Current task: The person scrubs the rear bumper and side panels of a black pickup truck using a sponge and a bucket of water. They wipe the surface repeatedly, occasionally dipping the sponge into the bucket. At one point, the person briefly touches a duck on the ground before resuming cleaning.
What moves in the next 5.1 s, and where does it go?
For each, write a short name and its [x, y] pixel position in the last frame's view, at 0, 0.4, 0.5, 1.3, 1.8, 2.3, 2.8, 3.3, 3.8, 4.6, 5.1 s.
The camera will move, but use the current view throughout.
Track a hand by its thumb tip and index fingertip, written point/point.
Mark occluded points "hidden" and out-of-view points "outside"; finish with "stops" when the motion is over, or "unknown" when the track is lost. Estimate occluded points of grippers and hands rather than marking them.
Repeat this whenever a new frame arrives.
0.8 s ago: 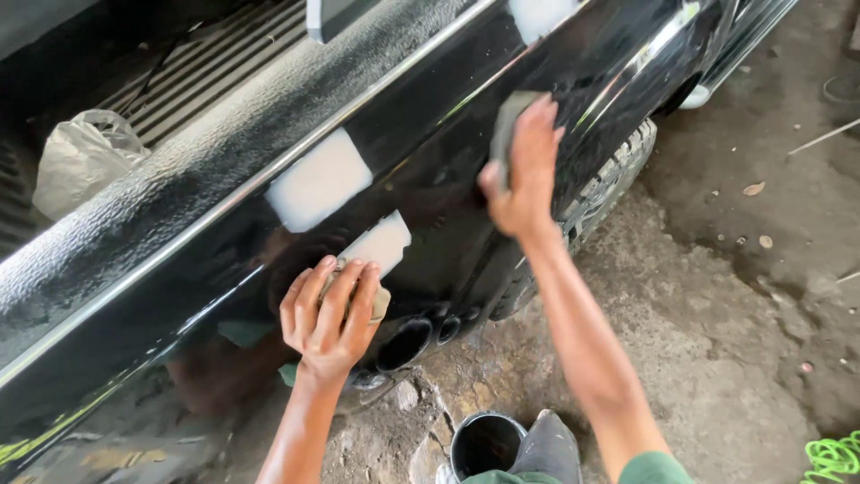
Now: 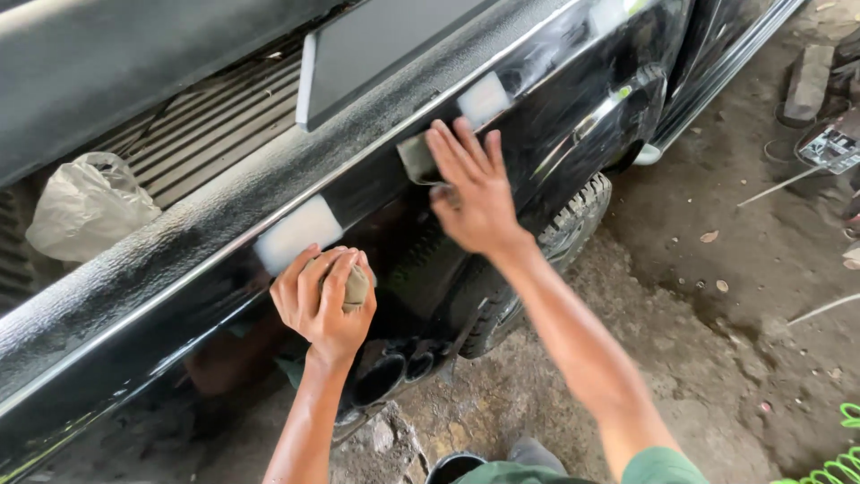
dark grey sandpaper sheet: [426, 159] [511, 128] [515, 120] [619, 95] [595, 51] [508, 114] [586, 39] [567, 54] [509, 142] [539, 140] [555, 139]
crumpled beige sponge: [347, 286] [381, 225] [382, 225] [374, 223] [386, 232] [377, 239] [375, 240] [370, 232] [373, 238] [380, 235] [374, 243]
left hand: [357, 251]/[353, 254] [384, 201]/[383, 201] [387, 201]/[384, 201] [380, 195]/[380, 195] [389, 206]/[378, 206] [384, 217]/[360, 214] [380, 212]/[360, 209] [376, 213]/[358, 208] [374, 213]/[358, 209] [377, 208]/[363, 211] [374, 228]/[357, 224]
right hand: [429, 206]/[417, 144] [491, 160]/[515, 111] [481, 168]/[511, 115] [581, 123]/[628, 68] [572, 81]/[595, 31] [528, 112]/[519, 53] [577, 66]/[564, 13] [573, 97]/[564, 24] [509, 142]/[540, 76] [575, 72]/[614, 39] [567, 114]/[601, 76]

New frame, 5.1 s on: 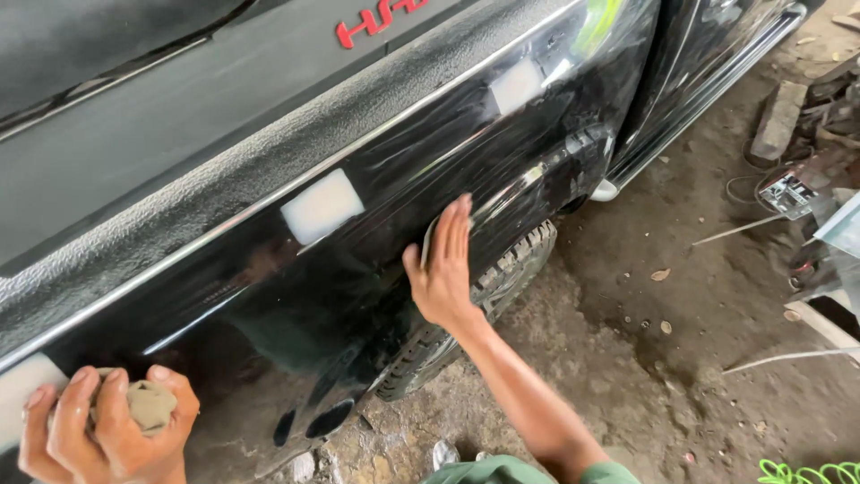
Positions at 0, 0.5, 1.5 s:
dark grey sandpaper sheet: [430, 242] [454, 240] [562, 164]
crumpled beige sponge: [137, 405] [132, 419] [246, 362]
left hand: [146, 380]/[113, 383] [144, 387]/[110, 395] [281, 347]/[279, 354]
right hand: [445, 215]/[486, 176] [453, 241]/[481, 195] [549, 170]/[565, 147]

